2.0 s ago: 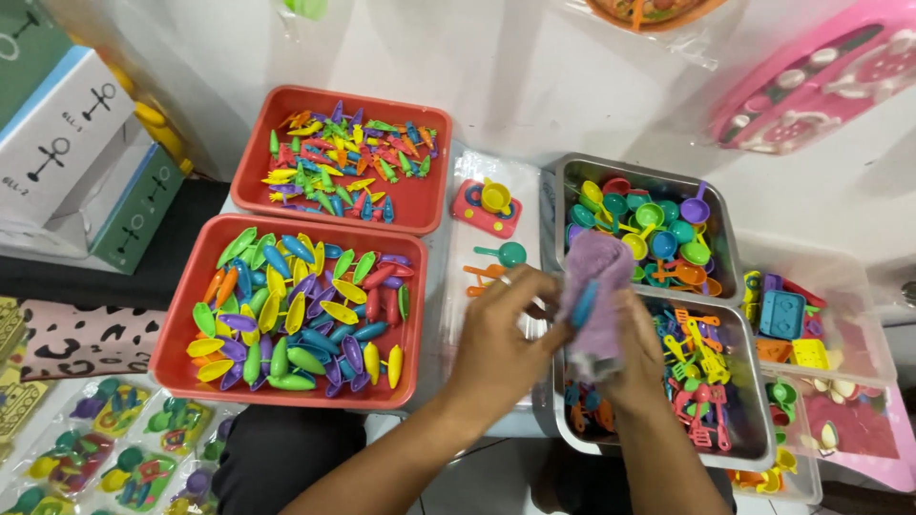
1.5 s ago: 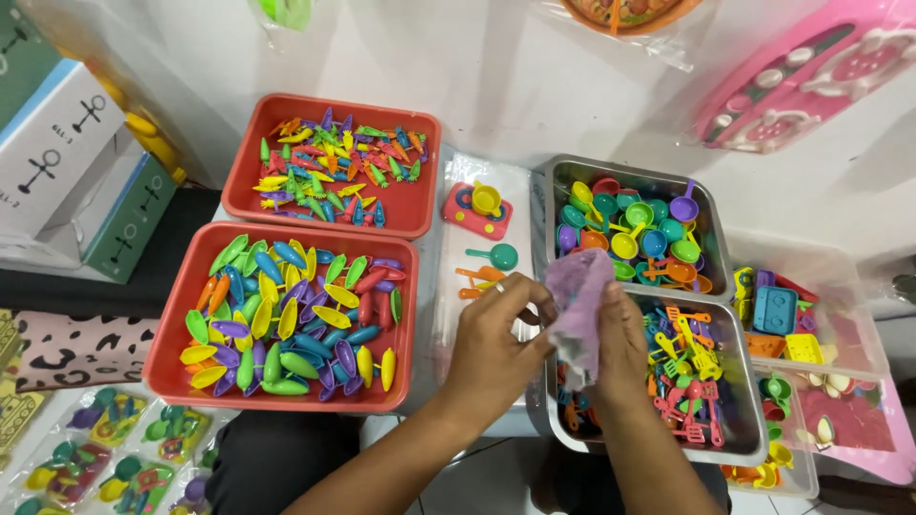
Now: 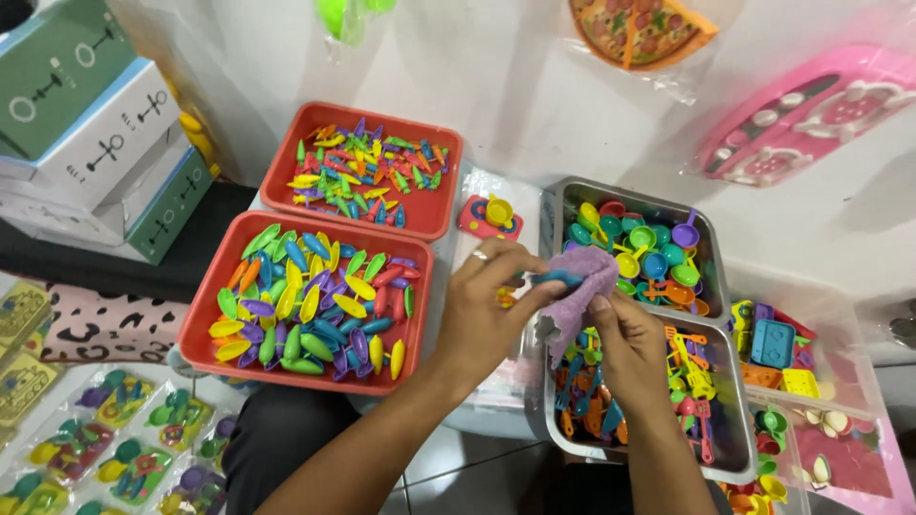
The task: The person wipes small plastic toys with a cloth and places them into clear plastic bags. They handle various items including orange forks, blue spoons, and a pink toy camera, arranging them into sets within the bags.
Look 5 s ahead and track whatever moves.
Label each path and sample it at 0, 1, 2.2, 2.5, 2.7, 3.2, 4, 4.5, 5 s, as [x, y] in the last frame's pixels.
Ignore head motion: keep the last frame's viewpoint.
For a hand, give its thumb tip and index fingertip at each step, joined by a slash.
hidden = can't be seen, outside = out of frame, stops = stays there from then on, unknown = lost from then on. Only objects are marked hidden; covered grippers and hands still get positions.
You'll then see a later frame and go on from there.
purple cloth: [578, 293] [591, 333] [566, 190] stops
small blue toy piece: [560, 279] hidden [490, 315] [488, 275] [490, 265] stops
clear plastic bag: [504, 351] [504, 351] [504, 351] [504, 351] [504, 351] [499, 327] [497, 324] [475, 327] [551, 299]
left hand: [561, 284]/[547, 269] [576, 324]/[574, 321] [482, 370]/[486, 372] [480, 375]/[485, 374] [464, 331]/[473, 314] [450, 341]/[494, 285] [477, 310]/[492, 304] [451, 284]/[480, 264] [515, 293]/[526, 280]
right hand: [601, 300]/[569, 305] [599, 350]/[605, 310] [510, 330]/[506, 321] [506, 293]/[505, 285] [514, 332]/[512, 313] [519, 332]/[518, 329] [501, 278]/[498, 264] [494, 370]/[469, 305] [525, 320]/[597, 255]

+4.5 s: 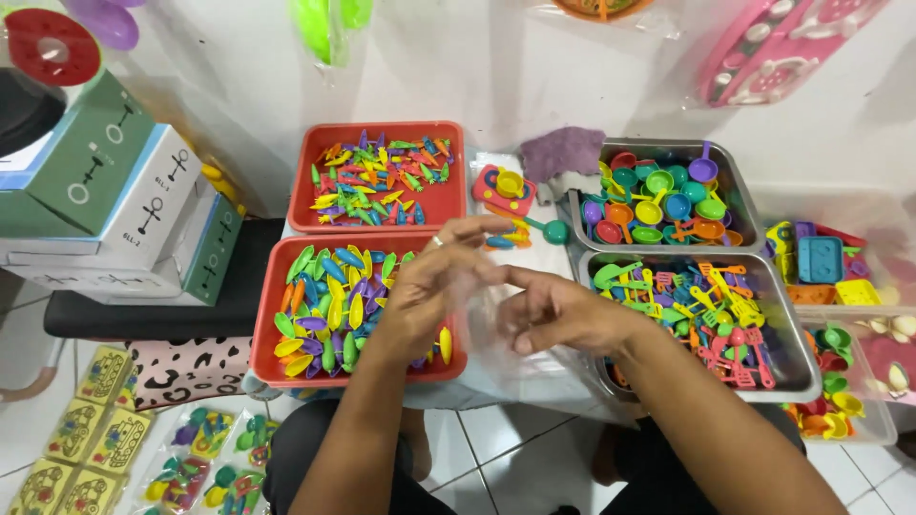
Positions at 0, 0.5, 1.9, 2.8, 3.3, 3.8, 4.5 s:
clear plastic bag: [494, 308] [557, 271] [566, 286] [489, 262] [498, 322] [511, 354] [500, 337]
yellow toy pot: [510, 183] [510, 183] [510, 183] [510, 183] [510, 183] [504, 182] [484, 242]
left hand: [463, 274]/[488, 249] [528, 269]/[537, 255] [549, 285]/[558, 278] [501, 267]/[515, 250] [474, 253]/[489, 242] [496, 301]/[507, 293] [443, 266]/[459, 252]
right hand: [523, 345]/[488, 289] [543, 292]/[600, 217] [590, 273]/[583, 241] [523, 325]/[581, 246] [535, 324]/[527, 287] [497, 201]/[508, 161] [513, 209]/[518, 175]

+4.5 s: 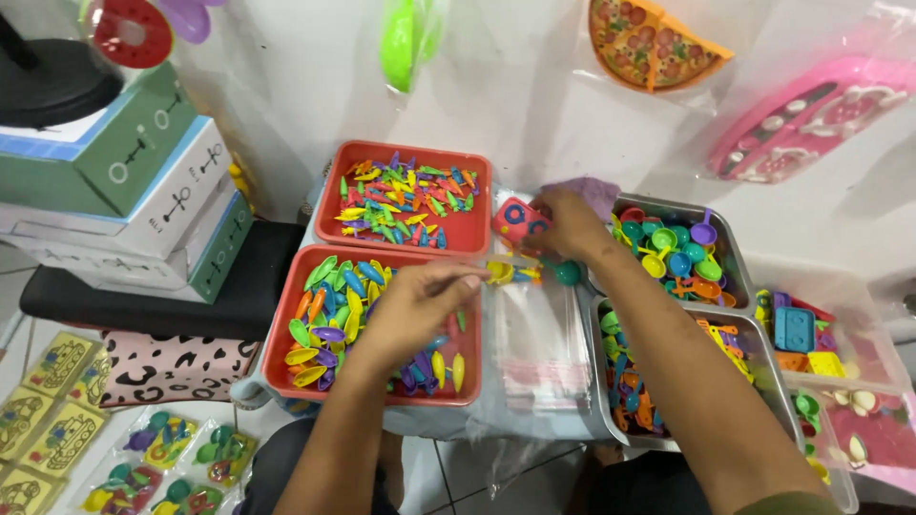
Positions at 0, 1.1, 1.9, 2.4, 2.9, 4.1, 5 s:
clear plastic bag: [522, 358] [564, 342] [562, 350] [556, 349] [561, 349] [564, 343] [570, 338]
pink toy stove with blue burners: [520, 223] [620, 275] [596, 280] [588, 284] [587, 293] [601, 287] [572, 314]
left hand: [471, 286]/[485, 274] [585, 321]/[583, 289] [582, 328]/[574, 296] [578, 329]/[572, 297] [581, 331]/[577, 304] [578, 323]/[579, 307] [578, 323]/[579, 317]
right hand: [524, 243]/[531, 211] [650, 285]/[664, 250] [621, 285]/[626, 250] [613, 287]/[623, 246] [612, 290]/[614, 259] [628, 289]/[631, 257] [602, 312]/[592, 286]

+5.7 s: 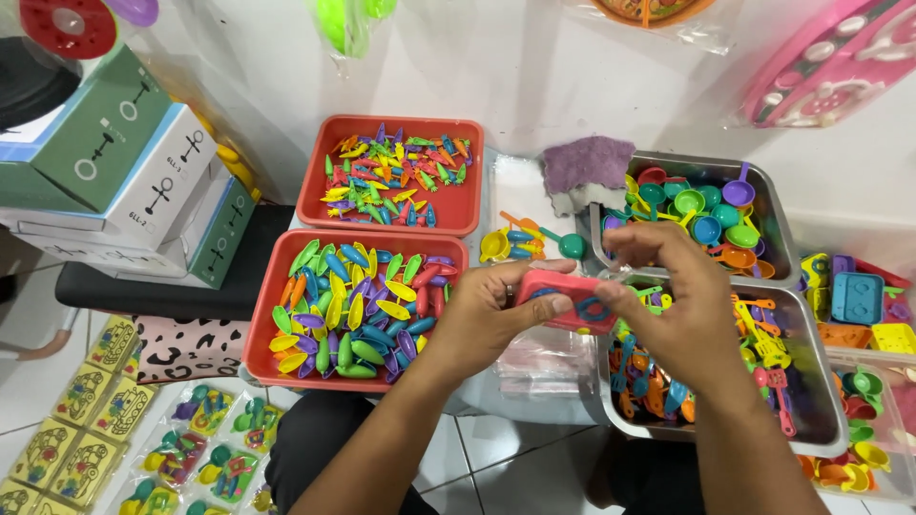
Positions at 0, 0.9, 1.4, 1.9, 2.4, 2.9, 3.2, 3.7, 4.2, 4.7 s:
clear plastic bag: [558, 329] [569, 314] [569, 316] [571, 315] [568, 308] [571, 302] [580, 282] [590, 275] [607, 281] [608, 286]
pink toy stove with blue burners: [567, 300] [586, 291] [585, 308] [586, 295] [579, 298] [571, 301] [569, 304] [573, 321] [566, 323] [563, 323]
left hand: [565, 307]/[571, 275] [568, 333]/[577, 307] [572, 333]/[577, 310] [572, 338]/[579, 309] [565, 324]/[571, 315] [565, 318]/[569, 311] [564, 312]/[579, 283] [566, 301]/[573, 296] [579, 287]/[592, 275] [593, 291]/[603, 271]
right hand: [597, 290]/[606, 244] [626, 291]/[625, 266] [625, 279]/[627, 256] [616, 281]/[621, 268] [630, 286]/[626, 260] [629, 277]/[635, 243] [615, 286]/[613, 278] [602, 306]/[598, 287] [601, 317]/[596, 295] [586, 322]/[587, 314]

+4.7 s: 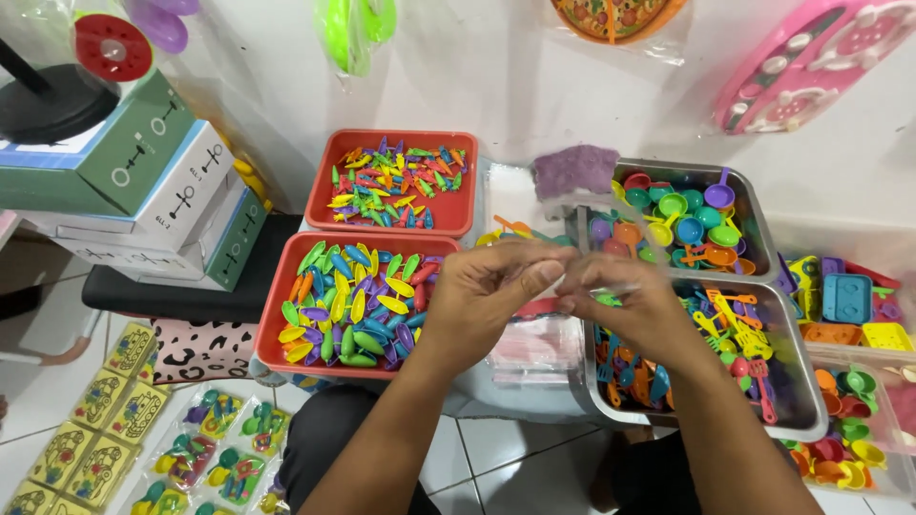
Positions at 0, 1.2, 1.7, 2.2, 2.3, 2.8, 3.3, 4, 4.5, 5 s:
clear plastic bag: [575, 272] [522, 327] [511, 333] [501, 332] [501, 330] [489, 336] [491, 339] [486, 339] [502, 324] [523, 328]
pink toy stove with blue burners: [537, 306] [514, 397] [501, 409] [486, 412] [482, 408] [469, 408] [471, 414] [471, 416] [480, 402] [506, 401]
bunch of orange toy utensils: [518, 229] [518, 229] [518, 229] [515, 233] [513, 231] [506, 231] [521, 226] [584, 178] [616, 318] [562, 297]
left hand: [555, 272]/[564, 254] [496, 271]/[507, 254] [486, 281]/[496, 266] [484, 308]/[497, 294] [482, 313]/[495, 298] [482, 317]/[495, 309] [481, 311]/[495, 303] [479, 286]/[493, 276] [506, 264]/[514, 254] [545, 290]/[546, 269]
right hand: [562, 309]/[562, 301] [537, 366]/[527, 357] [536, 298]/[529, 285] [522, 249]/[515, 224] [513, 248]/[510, 228] [507, 234]/[507, 223] [521, 224]/[524, 214] [611, 179]/[624, 142] [632, 308]/[651, 288] [569, 279]/[578, 256]

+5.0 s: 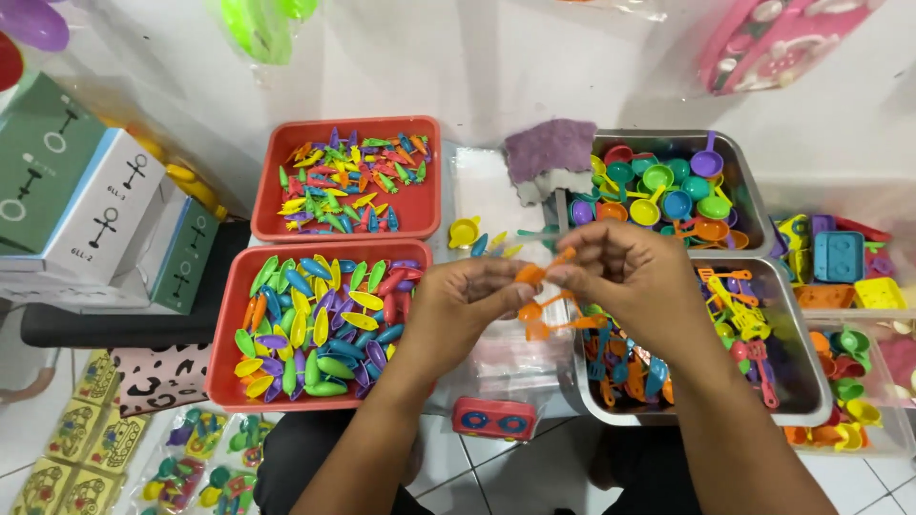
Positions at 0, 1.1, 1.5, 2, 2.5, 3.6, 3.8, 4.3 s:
clear plastic bag: [508, 336] [500, 346] [503, 347] [504, 345] [503, 343] [571, 296] [588, 276] [596, 263]
pink toy stove with blue burners: [494, 418] [482, 422] [485, 423] [485, 420] [486, 425] [529, 350] [532, 372] [540, 368]
bunch of orange toy utensils: [548, 298] [559, 250] [550, 262] [536, 285] [517, 311] [559, 278] [566, 277] [568, 283]
left hand: [529, 293]/[529, 268] [524, 324]/[534, 296] [527, 323]/[535, 298] [533, 325]/[535, 315] [524, 315]/[531, 306] [536, 360]/[550, 317] [535, 355]/[553, 330] [544, 387]/[570, 324]
right hand: [555, 279]/[563, 253] [577, 258]/[606, 229] [573, 268]/[591, 240] [557, 284]/[568, 251] [532, 322]/[537, 257] [583, 268]/[584, 258] [595, 265]/[592, 238] [600, 245]/[597, 234]

